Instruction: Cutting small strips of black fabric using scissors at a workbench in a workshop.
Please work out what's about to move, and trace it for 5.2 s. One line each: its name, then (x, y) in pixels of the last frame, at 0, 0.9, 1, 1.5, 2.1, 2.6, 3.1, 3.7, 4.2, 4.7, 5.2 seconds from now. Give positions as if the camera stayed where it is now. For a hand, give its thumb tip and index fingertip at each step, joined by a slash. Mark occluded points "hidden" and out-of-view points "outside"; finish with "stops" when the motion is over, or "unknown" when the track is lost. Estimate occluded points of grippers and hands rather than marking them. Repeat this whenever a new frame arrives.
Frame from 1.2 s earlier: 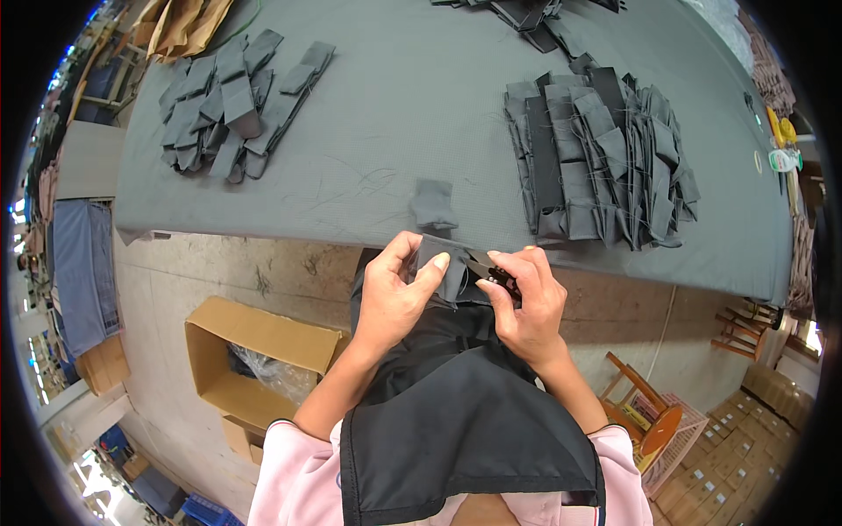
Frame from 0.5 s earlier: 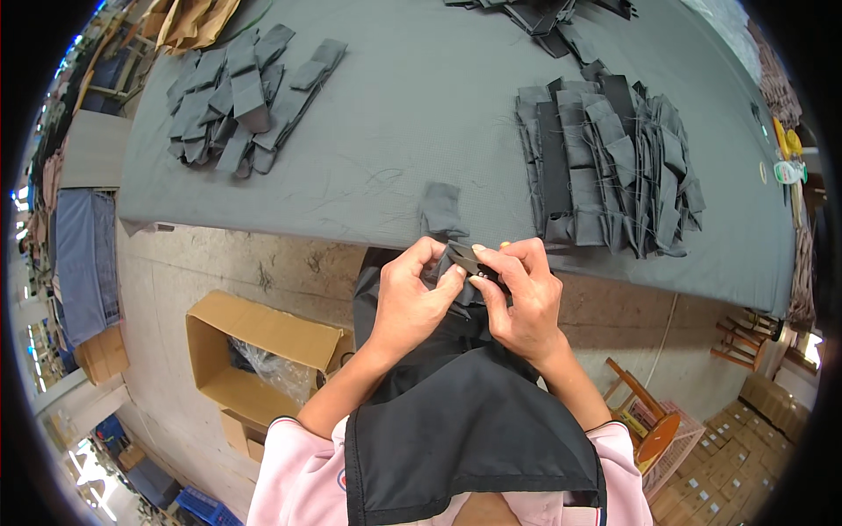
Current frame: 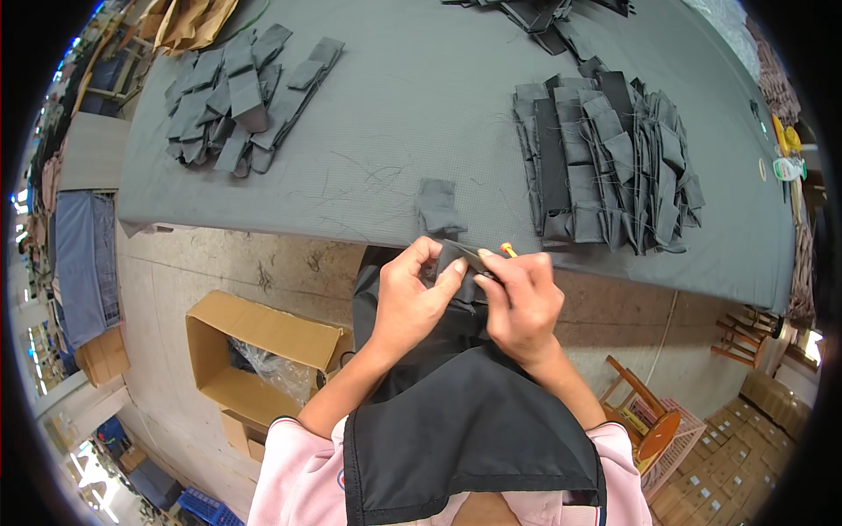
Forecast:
dark fabric strip with stitched folds: (459, 272) (445, 259) (438, 260) (451, 253) (446, 256) (432, 251) (449, 225) (457, 227) (448, 238) (459, 254) (463, 258)
black thread snips with orange cord: (483, 267) (471, 219) (473, 227) (497, 280) (503, 276) (476, 274) (508, 258) (534, 244) (502, 270) (476, 278) (497, 290)
left hand: (461, 264)/(446, 269) (431, 237)/(449, 237) (431, 229)/(447, 234) (443, 219)/(442, 249) (441, 221)/(452, 239) (426, 212)/(426, 236) (451, 190)/(452, 215) (450, 197)/(436, 231) (440, 203)/(456, 213) (457, 219)/(451, 248) (461, 223)/(448, 257)
right hand: (481, 275)/(487, 251) (448, 226)/(457, 228) (444, 237)/(449, 233) (490, 289)/(501, 268) (495, 280)/(501, 264) (464, 278)/(468, 261) (493, 252)/(493, 239) (506, 256)/(515, 247) (488, 277)/(498, 253) (493, 290)/(485, 276) (497, 297)/(503, 276)

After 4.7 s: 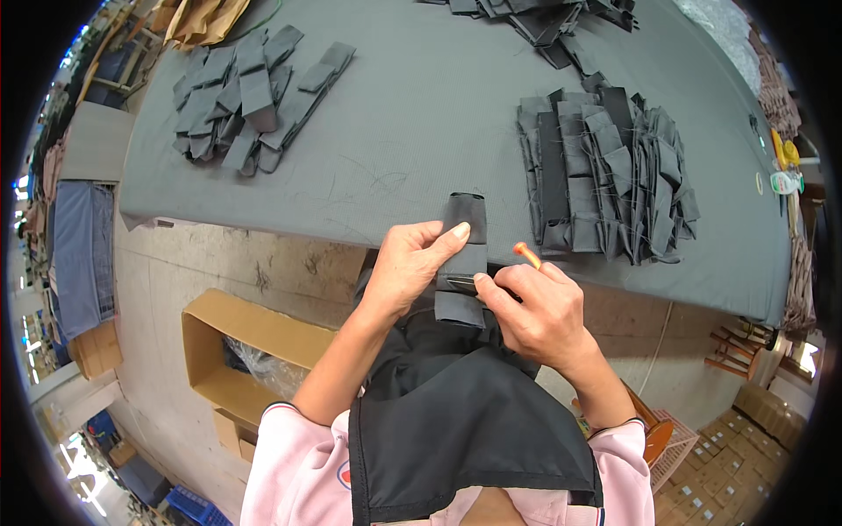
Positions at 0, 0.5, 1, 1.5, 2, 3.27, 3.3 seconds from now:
dark fabric strip with stitched folds: (462, 260) (465, 264) (471, 269) (471, 267) (469, 270) (438, 240) (437, 239)
black thread snips with orange cord: (479, 284) (498, 296) (484, 296) (500, 297) (491, 295) (460, 266) (460, 264)
left hand: (461, 226)/(455, 254) (465, 231)/(451, 263) (474, 233)/(453, 265) (471, 234)/(451, 267) (471, 238)/(450, 269) (428, 197)/(432, 222) (431, 199)/(434, 224)
right hand: (495, 296)/(487, 282) (498, 302)/(505, 283) (482, 305)/(487, 287) (499, 304)/(511, 286) (492, 304)/(500, 286) (459, 271)/(472, 254) (456, 269)/(467, 252)

